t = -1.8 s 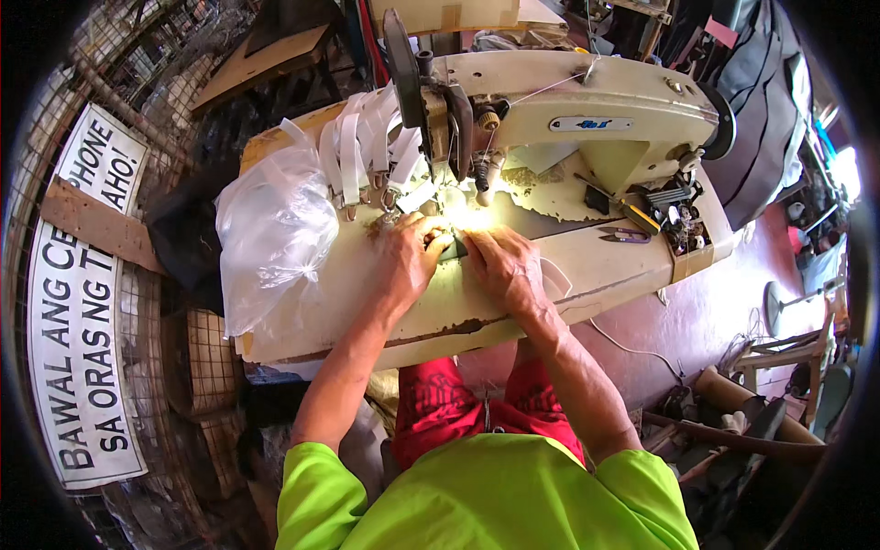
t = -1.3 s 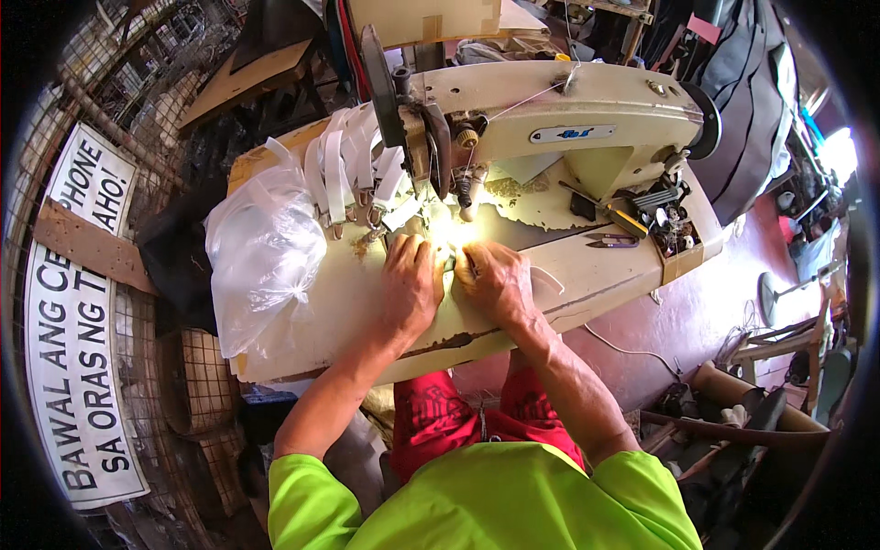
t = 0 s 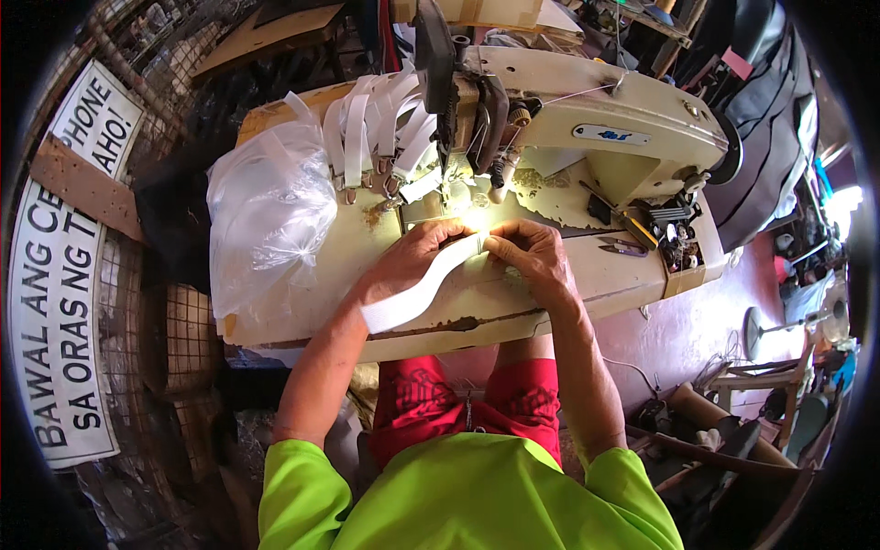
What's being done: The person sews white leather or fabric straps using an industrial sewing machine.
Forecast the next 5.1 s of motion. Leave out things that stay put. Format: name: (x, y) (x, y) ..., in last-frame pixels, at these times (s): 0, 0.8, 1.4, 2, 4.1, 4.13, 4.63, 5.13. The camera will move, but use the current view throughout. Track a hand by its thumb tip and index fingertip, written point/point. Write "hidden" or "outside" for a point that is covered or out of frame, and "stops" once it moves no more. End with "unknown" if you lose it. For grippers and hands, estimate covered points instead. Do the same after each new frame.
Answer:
white strap: (424, 289) (412, 282) (419, 267) (529, 276) (521, 181) (523, 182) (527, 205) (526, 209)
left hand: (466, 249)/(474, 237) (476, 245)/(474, 237) (474, 244)/(477, 235) (478, 246)/(474, 243) (441, 224)/(448, 216) (441, 224)/(448, 216) (437, 224)/(449, 210) (430, 233)/(445, 221)
right hand: (488, 245)/(487, 242) (483, 249)/(479, 243) (489, 243)/(482, 242) (488, 246)/(486, 245) (459, 210)/(461, 210) (460, 210)/(464, 211) (463, 235)/(462, 226) (456, 230)/(462, 224)

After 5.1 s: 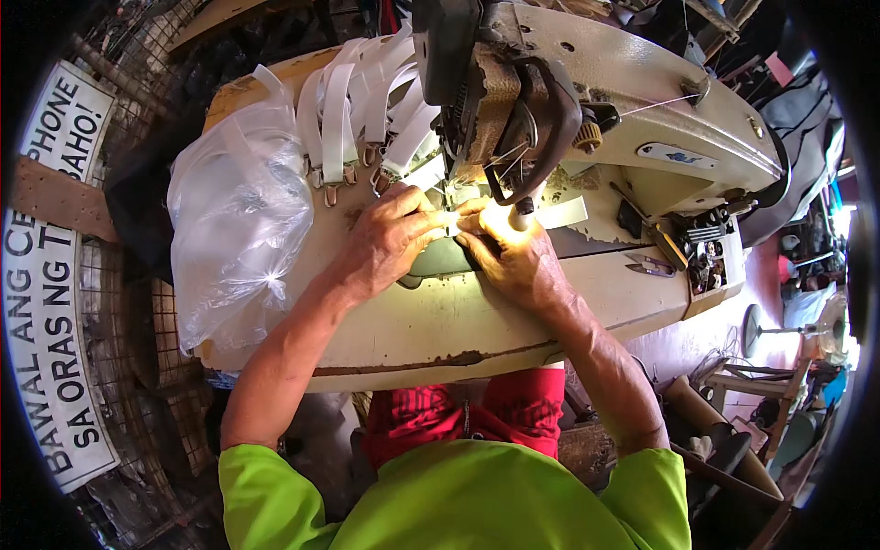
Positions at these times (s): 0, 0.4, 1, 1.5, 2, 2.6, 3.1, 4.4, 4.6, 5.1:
white strap: (550, 216) (549, 208) (558, 201) (554, 199) (555, 188) (496, 198) (487, 200) (496, 182) stops
left hand: (431, 236)/(450, 224) (426, 235)/(446, 223) (426, 225)/(443, 212) (431, 220)/(443, 208) (423, 211)/(438, 203) (428, 213)/(439, 207) (425, 214)/(436, 210) (427, 208)/(440, 194) stops
right hand: (464, 237)/(471, 229) (470, 239)/(468, 227) (470, 223)/(466, 211) (471, 216)/(467, 206) (491, 223)/(489, 210) (674, 249)/(689, 228) (503, 245)/(505, 222) (677, 249)/(702, 229) (680, 251)/(704, 234) (680, 253)/(686, 240)

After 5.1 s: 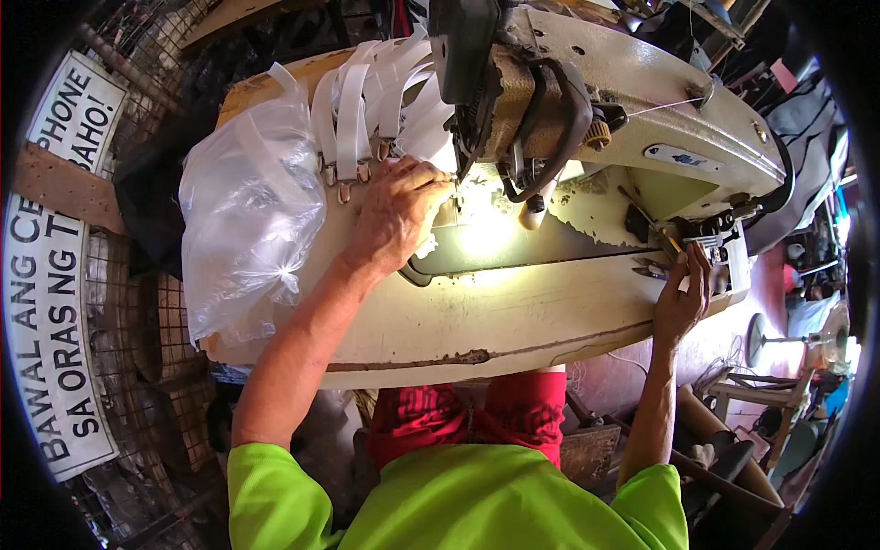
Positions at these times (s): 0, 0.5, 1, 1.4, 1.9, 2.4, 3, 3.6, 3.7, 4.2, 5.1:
white strap: (500, 183) (551, 183) (563, 182) (497, 179) (463, 188) (436, 169) stops
left hand: (435, 211)/(450, 192) (435, 223)/(452, 195) (440, 217)/(454, 198) (439, 202)/(452, 186) (441, 208)/(453, 184) (412, 181)/(419, 158) (391, 167)/(393, 154) (428, 173)/(432, 123) (450, 164)/(463, 108) (420, 216)/(432, 176) (295, 357)/(288, 336)
right hand: (686, 257)/(691, 245) (687, 256)/(692, 245) (712, 248)/(732, 234) (792, 132)/(791, 127) (786, 179)/(792, 163) (763, 136)/(756, 131) (762, 124)/(759, 120) (722, 229)/(738, 208) (658, 260)/(670, 237) (633, 262)/(638, 246) (611, 269)/(616, 250)

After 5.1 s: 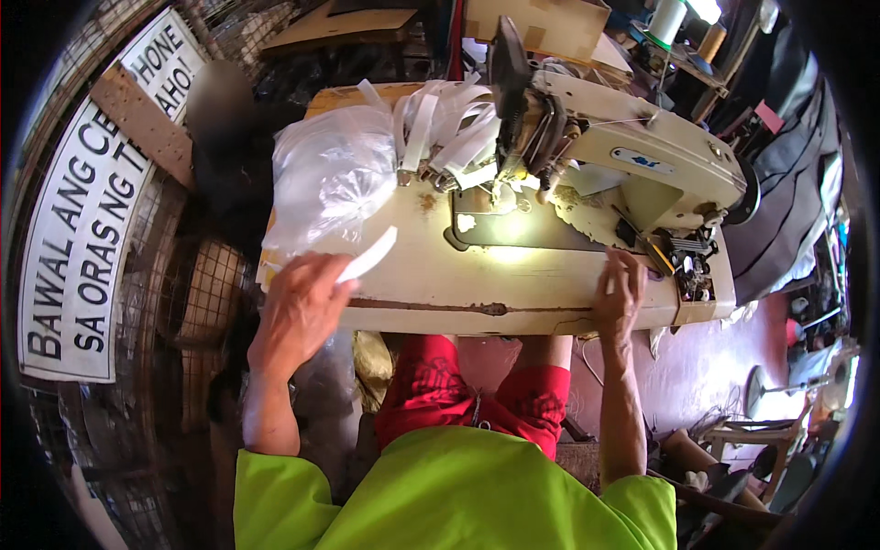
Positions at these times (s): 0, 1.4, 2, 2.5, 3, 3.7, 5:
white strap: (369, 256) (488, 216) (489, 207) (556, 252) (534, 236) (530, 236) hidden
left hand: (357, 281)/(357, 263) (446, 202)/(448, 198) (441, 201)/(445, 194) (488, 251)/(490, 244) (310, 410)/(310, 408) (279, 398)/(279, 400) (306, 292)/(312, 288)
right hand: (605, 267)/(609, 249) (541, 222)/(542, 211) (543, 230)/(546, 207) (513, 277)/(501, 254) (540, 241)/(543, 233) (539, 247)/(542, 236) (563, 233)/(565, 218)

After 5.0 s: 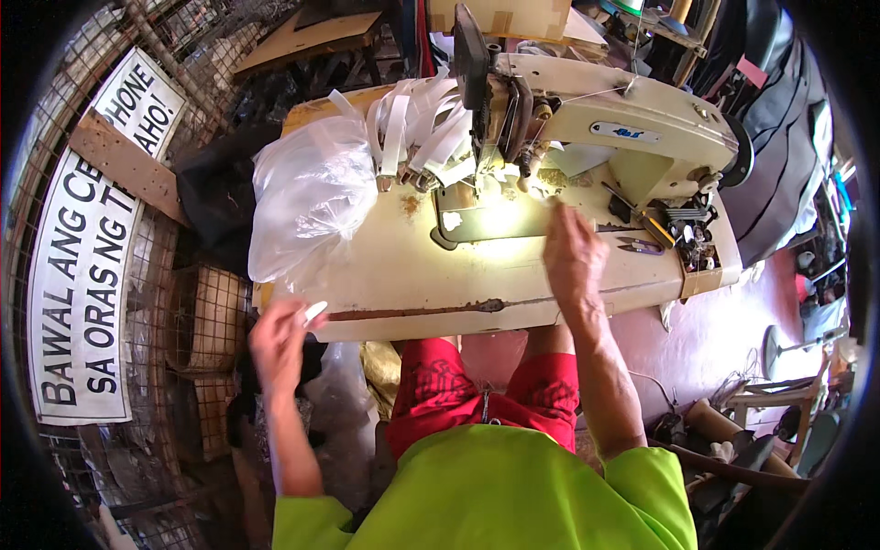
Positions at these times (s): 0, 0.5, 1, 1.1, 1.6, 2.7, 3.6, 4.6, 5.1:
white strap: hidden (557, 208) (549, 197) (551, 197) (547, 206) (461, 253) (462, 258) (477, 260) (528, 265)
left hand: (303, 309)/(309, 304) (462, 208)/(474, 197) (473, 212)/(477, 200) (477, 215)/(477, 199) (486, 222)/(487, 199) (492, 220)/(496, 211) (501, 220)/(508, 218) (504, 225)/(511, 224) (505, 234)/(509, 233)
right hand: (556, 218)/(556, 202) (502, 219)/(504, 207) (497, 222)/(500, 214) (498, 222)/(501, 214) (498, 232)/(500, 218) (507, 224)/(504, 218) (516, 225)/(512, 230) stops

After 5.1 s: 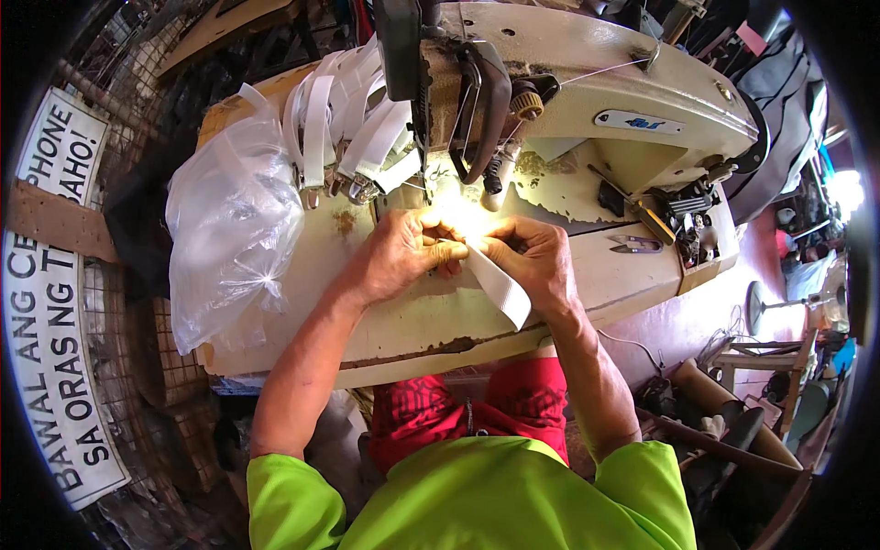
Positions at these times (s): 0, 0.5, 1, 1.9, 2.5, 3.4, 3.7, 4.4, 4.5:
white strap: (498, 285) (500, 292) (498, 295) (513, 255) (528, 229) (545, 223) (547, 216) (548, 208) (546, 206)
left hand: (467, 250)/(471, 245) (463, 250)/(471, 243) (464, 248)/(467, 240) (429, 222)/(431, 206) (432, 219)/(435, 207) (417, 227)/(427, 213) (412, 217)/(426, 201) stops
right hand: (480, 243)/(478, 240) (481, 252)/(478, 240) (485, 250)/(477, 236) (447, 217)/(450, 212) (452, 208)/(458, 190) (452, 225)/(453, 215) (452, 214)/(452, 203) (448, 209)/(455, 197) (448, 206)/(457, 196)

